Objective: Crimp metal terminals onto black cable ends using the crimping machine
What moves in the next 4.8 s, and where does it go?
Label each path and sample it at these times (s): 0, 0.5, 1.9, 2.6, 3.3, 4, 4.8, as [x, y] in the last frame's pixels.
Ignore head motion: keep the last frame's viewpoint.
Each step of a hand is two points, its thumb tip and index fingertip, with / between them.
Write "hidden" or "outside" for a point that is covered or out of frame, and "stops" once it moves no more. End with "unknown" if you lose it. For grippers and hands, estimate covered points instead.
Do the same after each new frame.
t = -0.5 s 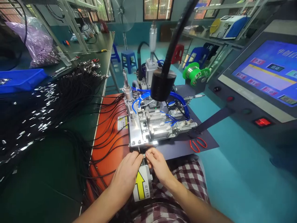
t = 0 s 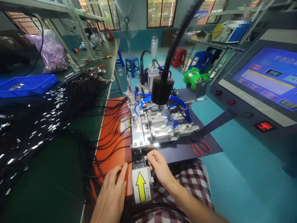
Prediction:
black cable with stripped wire ends: [138, 160] [115, 149] stops
black cable with stripped wire ends: hidden hidden [150, 170] [146, 169] [145, 166] [146, 167] [147, 170]
left hand: [120, 182]/[126, 164] [121, 180]/[126, 163] [149, 172]/[156, 174] [145, 170]/[148, 173] [143, 166]/[148, 172] [144, 169]/[148, 172] [146, 172]/[149, 174]
right hand: [148, 153]/[150, 160] [158, 152]/[155, 159] [156, 167]/[154, 175] [151, 164]/[152, 171] [151, 161]/[151, 169] [150, 165]/[151, 169] [150, 164]/[152, 171]

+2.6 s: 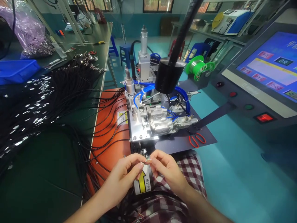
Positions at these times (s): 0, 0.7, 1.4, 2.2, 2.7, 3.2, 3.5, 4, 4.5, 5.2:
right hand: [152, 157]/[152, 165] [152, 155]/[152, 162] [151, 158]/[152, 162] [151, 158]/[152, 164] [152, 162]/[153, 168] [150, 162]/[150, 169] [151, 162]/[152, 168] [151, 166]/[152, 170] [151, 167]/[151, 171] [149, 160]/[151, 166]

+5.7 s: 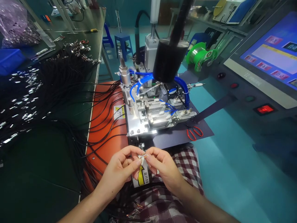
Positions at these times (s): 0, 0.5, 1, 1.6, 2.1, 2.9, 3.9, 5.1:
black cable with stripped wire ends: [142, 157] [144, 159] [146, 164] [147, 165] [149, 168] [144, 160] stops
left hand: [144, 158]/[144, 156] [146, 160]/[143, 160] [148, 165]/[146, 166] [148, 166]/[147, 168] [150, 169]/[149, 172] [144, 159]/[143, 164] stops
right hand: [145, 155]/[147, 161] [149, 155]/[149, 161] [149, 162]/[152, 168] [151, 162]/[151, 170] [152, 163]/[153, 169] [147, 159]/[146, 162] [149, 159]/[149, 164] [151, 157]/[150, 163]

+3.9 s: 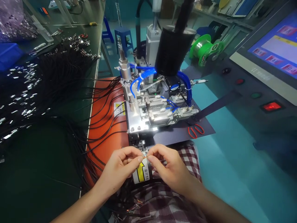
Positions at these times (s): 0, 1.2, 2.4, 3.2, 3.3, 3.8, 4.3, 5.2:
black cable with stripped wire ends: [144, 157] [145, 157] [140, 151] [141, 154] [142, 154] [142, 156] [144, 157] [145, 154]
left hand: [145, 157]/[145, 161] [146, 157]/[145, 162] [140, 151]/[139, 156] [142, 153]/[141, 157] [142, 152]/[141, 157] [143, 155]/[141, 161] [145, 157]/[145, 163] [144, 155]/[146, 158]
right hand: [150, 156]/[149, 161] [151, 154]/[150, 160] [143, 153]/[143, 157] [145, 153]/[145, 158] [146, 154]/[145, 158] [146, 154]/[146, 157] [146, 156]/[148, 162] [147, 150]/[150, 156]

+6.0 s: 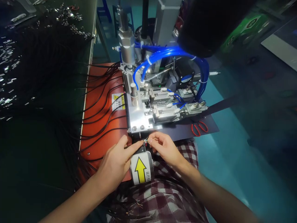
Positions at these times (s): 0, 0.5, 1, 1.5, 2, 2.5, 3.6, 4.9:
right hand: [147, 139]/[150, 144] [147, 139]/[150, 144] [147, 140]/[150, 145] [147, 140]/[149, 145] [148, 140]/[150, 143] [150, 139]/[151, 144] [148, 138]/[147, 142] [148, 144]/[149, 151]

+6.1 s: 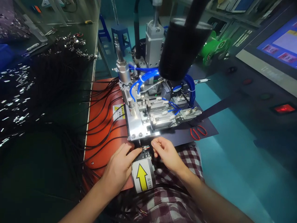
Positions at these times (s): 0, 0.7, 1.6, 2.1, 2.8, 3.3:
black cable with stripped wire ends: [143, 149] [142, 148] [144, 148] [137, 152] [137, 151] hidden
left hand: [134, 155]/[142, 149] [134, 155]/[143, 149] [137, 158]/[146, 149] [123, 175]/[122, 155] [124, 174]/[123, 154] [120, 190]/[131, 190]
right hand: [149, 142]/[152, 148] [147, 143]/[150, 149] [146, 143]/[148, 150] [146, 143]/[148, 150] [159, 146]/[160, 154] [164, 150]/[167, 158]

